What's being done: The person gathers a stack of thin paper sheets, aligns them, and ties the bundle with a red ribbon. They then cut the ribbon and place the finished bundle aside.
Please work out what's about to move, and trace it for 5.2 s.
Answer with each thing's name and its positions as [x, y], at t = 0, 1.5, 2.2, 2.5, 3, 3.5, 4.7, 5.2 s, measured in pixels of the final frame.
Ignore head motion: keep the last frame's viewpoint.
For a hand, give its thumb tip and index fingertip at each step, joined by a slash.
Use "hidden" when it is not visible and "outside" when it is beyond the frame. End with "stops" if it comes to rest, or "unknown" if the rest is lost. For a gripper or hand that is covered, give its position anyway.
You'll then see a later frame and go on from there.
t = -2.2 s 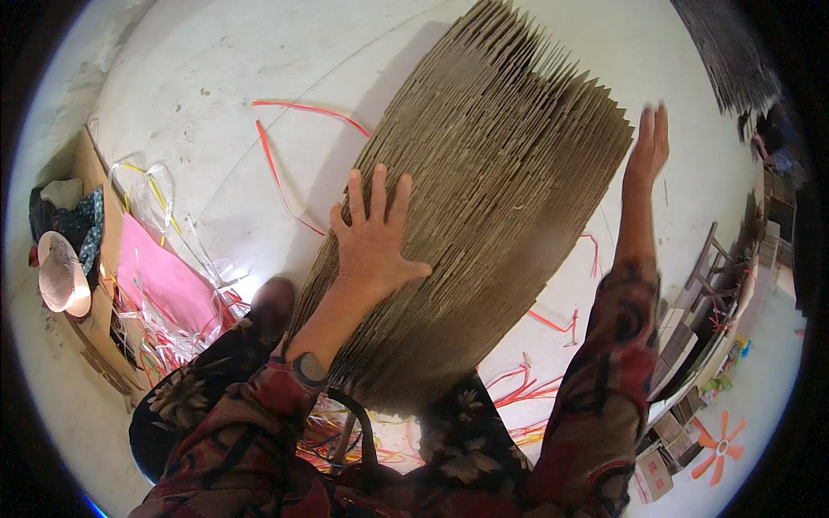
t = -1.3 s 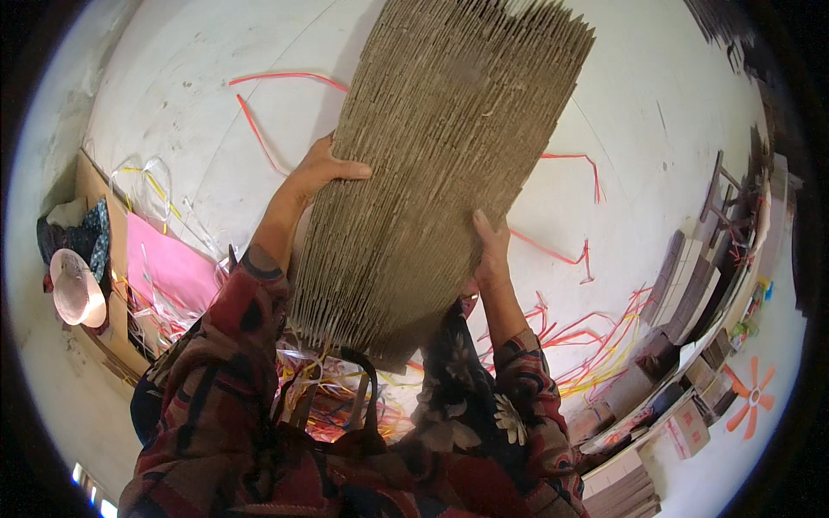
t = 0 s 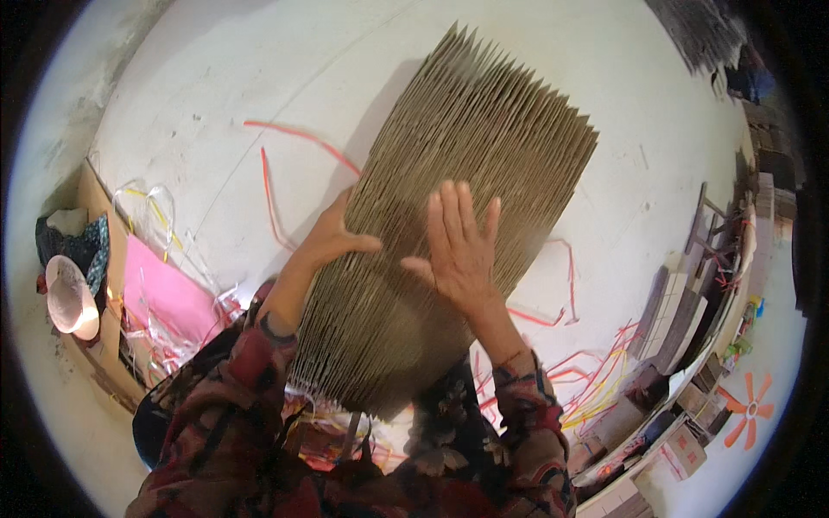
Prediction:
right hand: [410, 256]/[438, 198] [586, 162]/[589, 154] [579, 148]/[582, 144] [566, 135]/[570, 143] [565, 138]/[576, 133] [553, 128]/[567, 127] [523, 99]/[544, 112] [524, 106]/[532, 102]

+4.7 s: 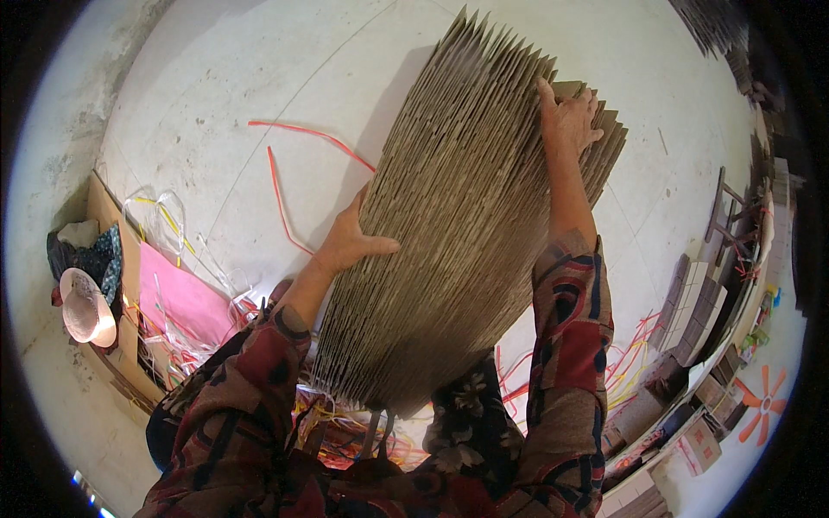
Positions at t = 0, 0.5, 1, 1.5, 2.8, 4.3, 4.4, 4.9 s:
large stack of cardboard sheets: [456, 218] [456, 216] [453, 215] [450, 216] [454, 222] [454, 227] [454, 226] [460, 237]
thin bunch of slotted cardboard sheets: hidden hidden hidden hidden hidden [408, 147] [404, 148] [379, 146]
right hand: [539, 85]/[561, 98] [540, 92]/[548, 88] [530, 85]/[551, 77] [539, 91]/[510, 58] [515, 75]/[474, 40] [517, 83]/[501, 57] [518, 85]/[501, 58] [507, 89]/[488, 57]

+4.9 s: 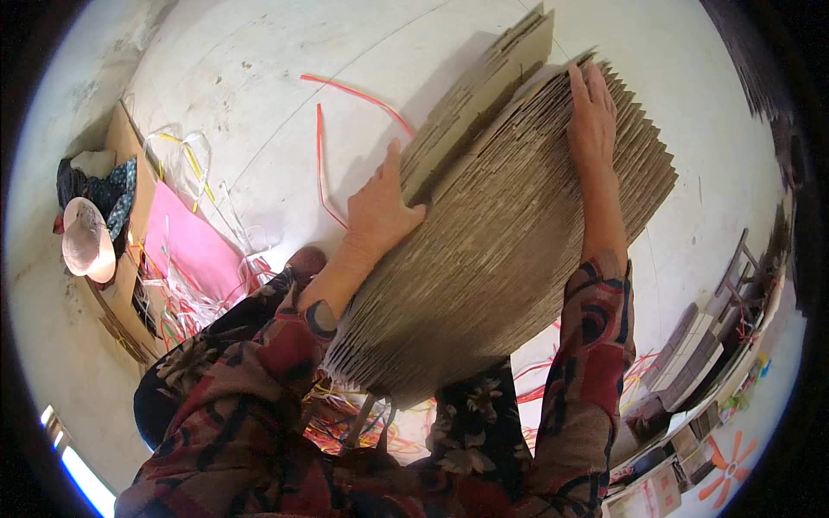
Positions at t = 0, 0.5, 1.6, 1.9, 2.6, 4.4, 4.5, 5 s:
large stack of cardboard sheets: [503, 240] [477, 246] [469, 236] [493, 217] [528, 230] [516, 249] [515, 249] [541, 268]
thin bunch of slotted cardboard sheets: [447, 129] [360, 76] [241, 90] stops
red plastic ribbon: [389, 110] [389, 110] [430, 155] [415, 123] [520, 92] [528, 192] [526, 192] [511, 184]
left hand: [420, 208]/[389, 143] [360, 105]/[364, 59] [426, 151]/[429, 146] [480, 125]/[475, 116] [499, 120]/[487, 137] [574, 260]/[575, 258] stops
right hand: [580, 105]/[570, 68] [433, 204]/[454, 179] [431, 214]/[448, 204] [433, 216]/[446, 206] [420, 204]/[439, 201] [542, 268]/[550, 258] [541, 268]/[550, 258] [543, 274]/[551, 268]

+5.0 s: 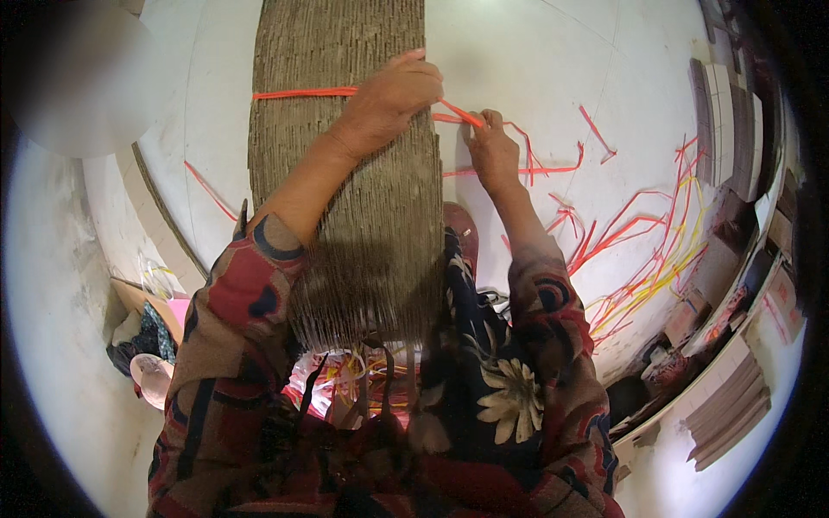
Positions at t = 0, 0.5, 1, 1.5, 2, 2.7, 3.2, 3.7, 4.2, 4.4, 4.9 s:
red plastic ribbon: [330, 92] [321, 93] [315, 93] [308, 95] [310, 97] [370, 90] [399, 83] [299, 91] [398, 93] [397, 92] [344, 94]
left hand: [433, 102]/[442, 92] [426, 101]/[432, 92] [429, 98]/[434, 87] [414, 74]/[424, 64] [419, 61]/[433, 43] [417, 80]/[427, 84] [370, 90]/[372, 81] [413, 52]/[394, 80] [391, 64]/[375, 91] [388, 60]/[372, 87] [473, 91]/[451, 93]
right hand: [471, 133]/[474, 120] [470, 77]/[470, 80] [415, 82]/[419, 100] [413, 86]/[405, 72] [419, 77]/[412, 92] [421, 93]/[418, 79] [445, 77]/[453, 100] [460, 41]/[466, 78] [484, 62]/[453, 71] [462, 48]/[445, 76] [431, 53]/[425, 73]

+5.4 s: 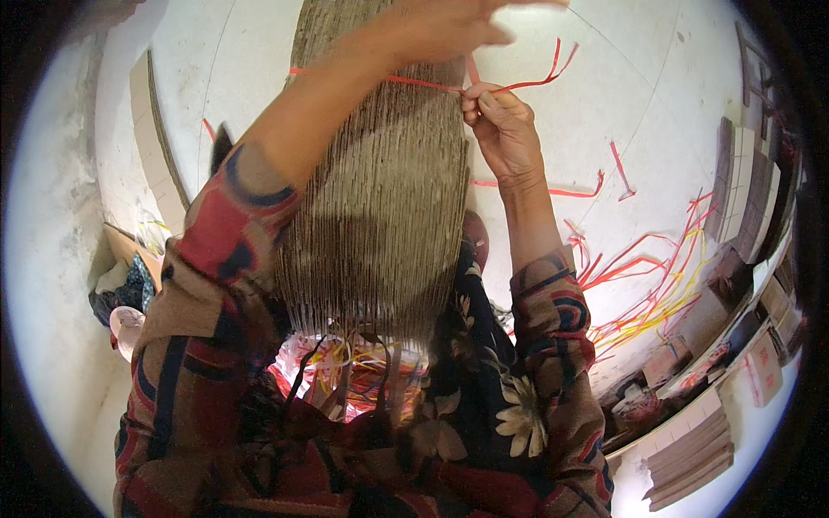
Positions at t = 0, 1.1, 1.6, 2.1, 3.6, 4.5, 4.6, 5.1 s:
large stack of cardboard sheets: [376, 142] [376, 142] [376, 142] [376, 142] [365, 167] [309, 127] [310, 127] [308, 120]
red plastic ribbon: [414, 83] [364, 73] [360, 71] [361, 72] outside stops
red plastic ribbon: [486, 183] [486, 183] [486, 183] [486, 183] [486, 183] [262, 169] [275, 165] [244, 126]
left hand: [499, 47]/[506, 27] [471, 89]/[465, 93] [469, 89]/[458, 89] [472, 93]/[457, 86] [305, 197]/[294, 143] [258, 156]/[262, 171] [272, 147]/[271, 159] [231, 94]/[237, 93]
right hand: [483, 96]/[473, 94] [484, 75]/[478, 57] [477, 98]/[479, 82] [471, 110]/[478, 105] [423, 204]/[459, 147] [313, 181]/[296, 153] [316, 179]/[299, 151] [316, 192]/[307, 169]

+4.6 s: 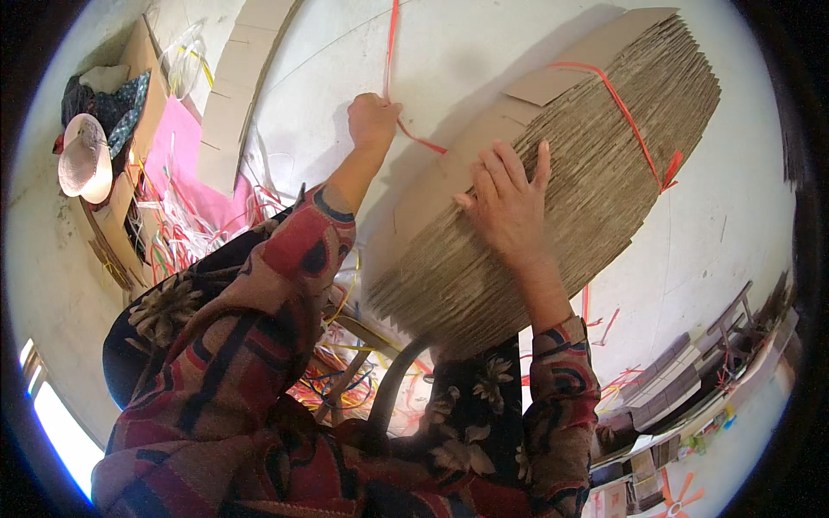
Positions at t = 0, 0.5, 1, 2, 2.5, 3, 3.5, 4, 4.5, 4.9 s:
large stack of cardboard sheets: [547, 194] [552, 189] [580, 208] [567, 230] [561, 237] [552, 228] [582, 259] stops
red plastic ribbon: [412, 137] [461, 100] [509, 155] [498, 143] [500, 142] [529, 175] [519, 174] [535, 192] [551, 201] [556, 203]
left hand: [397, 106]/[386, 114] [455, 46]/[458, 52] [598, 272]/[606, 260] [565, 256]/[568, 260] [557, 250]/[565, 259] [551, 251]/[558, 252] [596, 287]/[605, 287] [594, 197]/[611, 175] [500, 158]/[511, 140] [604, 230]/[603, 222]
right hand: [463, 200]/[477, 169] [457, 212]/[469, 189] [482, 211]/[482, 185] [569, 255]/[585, 239] [552, 256]/[552, 258] [564, 289]/[553, 288] [575, 279]/[576, 256] [595, 262]/[585, 257] [599, 254]/[595, 239] [590, 265]/[599, 257]

